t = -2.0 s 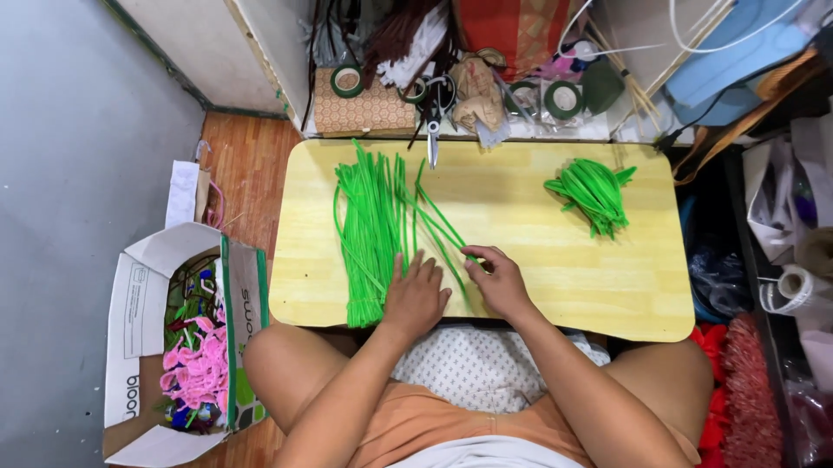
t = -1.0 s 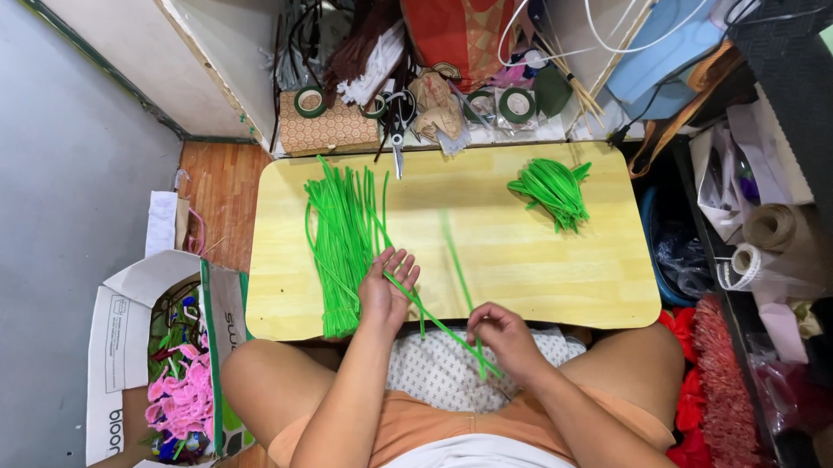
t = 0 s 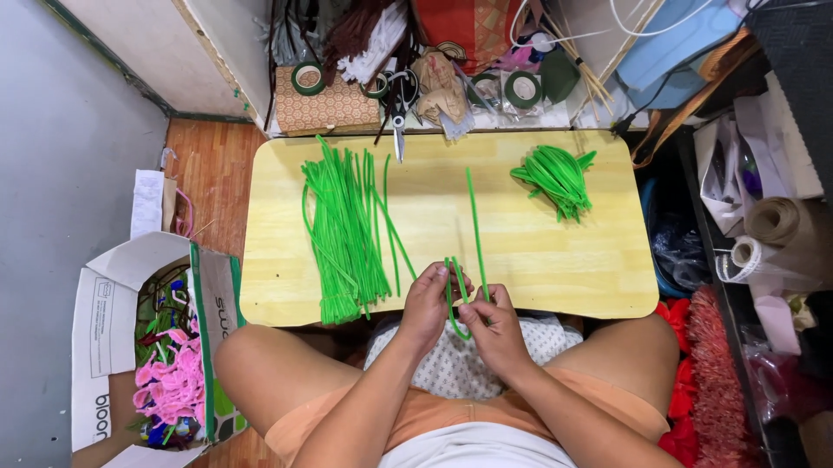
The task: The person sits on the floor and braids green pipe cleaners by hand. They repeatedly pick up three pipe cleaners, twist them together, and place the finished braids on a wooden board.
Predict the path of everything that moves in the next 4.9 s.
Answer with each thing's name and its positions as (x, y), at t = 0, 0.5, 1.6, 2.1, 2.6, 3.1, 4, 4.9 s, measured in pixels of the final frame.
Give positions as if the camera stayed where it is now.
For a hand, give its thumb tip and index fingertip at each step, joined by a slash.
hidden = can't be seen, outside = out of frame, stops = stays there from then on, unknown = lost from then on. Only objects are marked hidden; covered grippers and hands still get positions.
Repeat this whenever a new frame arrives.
green pipe cleaner bunch: (461, 292) (461, 286) (455, 311) (485, 296) (493, 294) (458, 295) (446, 283) (502, 322)
left hand: (445, 268)/(459, 268) (455, 274)/(469, 274) (416, 260)/(423, 262) (471, 300)/(475, 293) (435, 276)/(437, 268) (444, 281)/(441, 279) (404, 259)/(420, 261) (468, 293)/(468, 310)
right hand: (464, 305)/(461, 320) (460, 305)/(457, 318) (454, 317)/(448, 313) (473, 299)/(475, 291) (494, 295)/(480, 283) (464, 311)/(485, 336) (495, 313)/(492, 295) (552, 268)/(537, 261)

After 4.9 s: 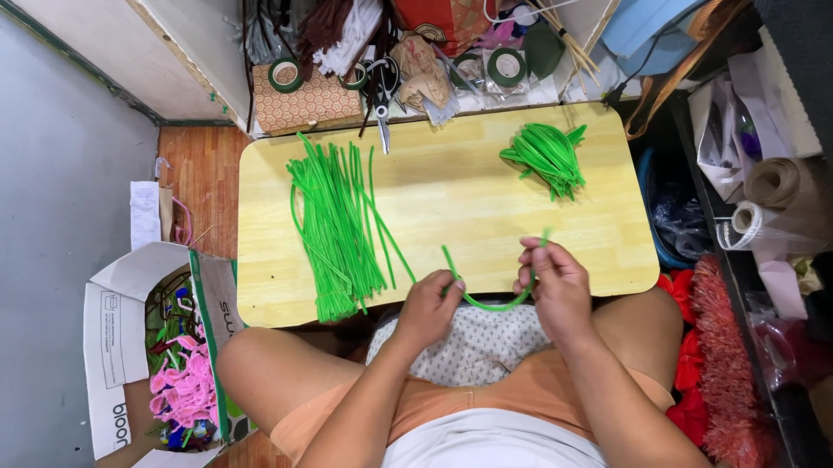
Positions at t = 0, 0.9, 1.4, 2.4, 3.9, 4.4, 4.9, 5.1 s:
green pipe cleaner bunch: (492, 307) (478, 296) (504, 242) (476, 290) (532, 345) (566, 415) (554, 353) (555, 350)
left hand: (457, 280)/(458, 297) (485, 298)/(486, 310) (471, 289)/(483, 262) (468, 292)/(468, 290) (520, 382)/(499, 380) (543, 368)/(537, 389) (556, 373)/(536, 374) (543, 362)/(541, 367)
right hand: (539, 249)/(523, 243) (477, 279)/(476, 266) (538, 204)/(529, 199) (483, 291)/(477, 287) (504, 338)/(499, 328) (611, 425)/(586, 405) (546, 347)/(543, 354) (556, 353)/(560, 365)

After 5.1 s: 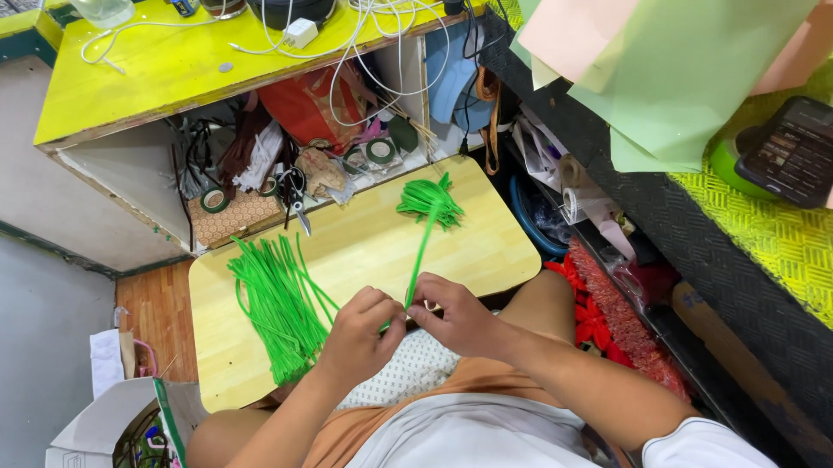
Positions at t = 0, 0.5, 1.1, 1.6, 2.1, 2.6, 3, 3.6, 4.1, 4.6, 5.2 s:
green pipe cleaner bunch: (407, 304) (401, 320) (422, 331) (411, 295) (405, 293) (418, 294) (418, 317) (431, 301) (449, 316) (440, 325) (419, 298)
left hand: (401, 314)/(400, 318) (408, 316)/(412, 312) (413, 324)/(416, 325) (407, 296)/(410, 296) (400, 293)/(399, 289) (405, 292)/(404, 290) (411, 310)/(415, 320) (417, 285)/(418, 284) (418, 305)/(422, 294) (418, 303)/(420, 302) (389, 282)/(391, 282)
right hand: (411, 307)/(415, 314) (412, 305)/(408, 304) (411, 308)/(418, 309) (415, 297)/(413, 296) (409, 293)/(409, 297) (407, 292)/(409, 293) (424, 309)/(420, 307) (425, 289)/(424, 292) (427, 301)/(423, 311) (424, 306)/(419, 316) (430, 301)/(424, 306)

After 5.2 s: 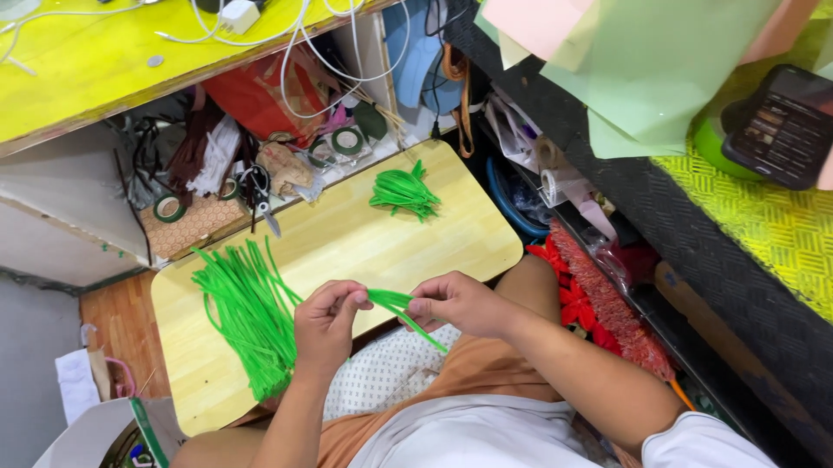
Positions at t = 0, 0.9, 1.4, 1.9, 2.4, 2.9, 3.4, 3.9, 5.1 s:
green pipe cleaner bunch: (396, 304) (385, 299) (366, 273) (358, 280) (356, 281) (377, 318) (377, 319) (390, 318) (386, 287)
left hand: (362, 290)/(364, 290) (338, 287)/(338, 282) (397, 337)/(408, 279) (368, 332)/(388, 271) (376, 322)/(390, 272) (386, 313)/(382, 328) (388, 315)/(390, 327) (393, 318)/(390, 329) (383, 291)/(390, 300)
right hand: (408, 307)/(402, 312) (422, 305)/(430, 326) (404, 285)/(423, 312) (401, 292)/(402, 277) (405, 284)/(406, 280) (392, 311)/(390, 311) (397, 313)/(385, 312) (406, 297)/(408, 303) (394, 293)/(393, 292)

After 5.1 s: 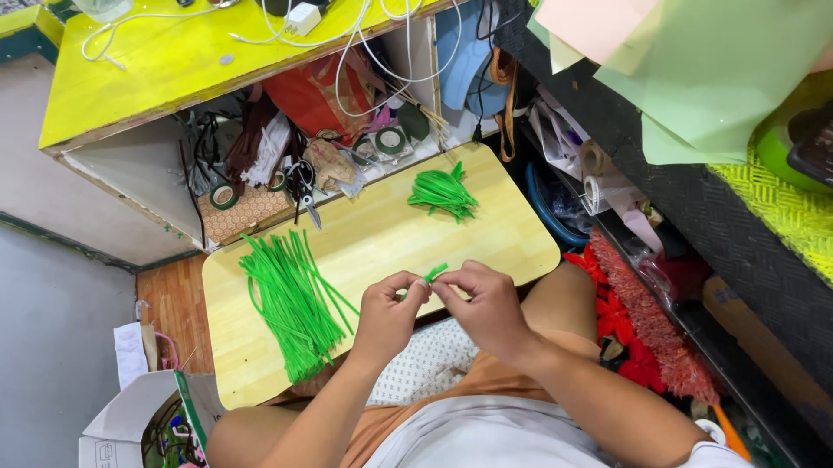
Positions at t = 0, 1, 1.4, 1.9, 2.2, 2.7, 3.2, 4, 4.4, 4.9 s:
green pipe cleaner bunch: (427, 278) (420, 303) (426, 305) (422, 311) (424, 234) (383, 281) (410, 285) (443, 189) hidden hidden
green pipe cleaner: (341, 298) (341, 298) (341, 298) (341, 298) (341, 298) (341, 298) (341, 298) (341, 298) (335, 296) (353, 313)
left hand: (423, 283)/(430, 292) (426, 303)/(432, 314) (424, 306)/(427, 325) (436, 307)/(437, 316) (426, 284)/(426, 271) (428, 291)/(427, 284) (312, 274)/(307, 269) (357, 307)/(355, 299) (324, 307)/(326, 298) (302, 287)/(319, 284)
right hand: (435, 284)/(434, 283) (447, 298)/(440, 301) (441, 308)/(437, 304) (439, 304)/(441, 311) (455, 258)/(451, 269) (427, 296)/(432, 305) (430, 297)/(431, 304) (451, 200)/(456, 184) (347, 311)/(353, 306) (373, 327)/(368, 320)

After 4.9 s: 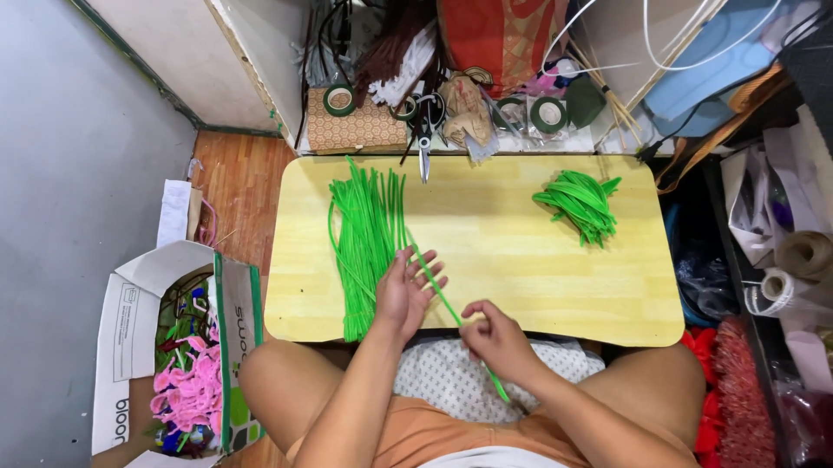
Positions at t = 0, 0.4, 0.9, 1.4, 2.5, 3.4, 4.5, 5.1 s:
green pipe cleaner: (452, 311) (494, 353) (533, 341) (512, 327) (466, 279) (381, 270) (505, 305) (482, 284)
green pipe cleaner: (404, 224) (404, 224) (404, 224) (404, 224) (404, 224) (421, 244) (538, 333) (517, 312)
left hand: (401, 252)/(414, 252) (464, 271)/(484, 275) (529, 303)/(551, 321) (484, 280)/(491, 312) (463, 292)/(457, 276) (379, 285)/(380, 271) (515, 306)/(513, 300) (479, 270)/(496, 283)
right hand: (463, 332)/(459, 320) (513, 362)/(504, 370) (522, 357)/(524, 382) (527, 348)/(518, 333) (492, 299)/(490, 286) (427, 282)/(421, 280) (549, 340)/(547, 335) (597, 396)/(592, 365)

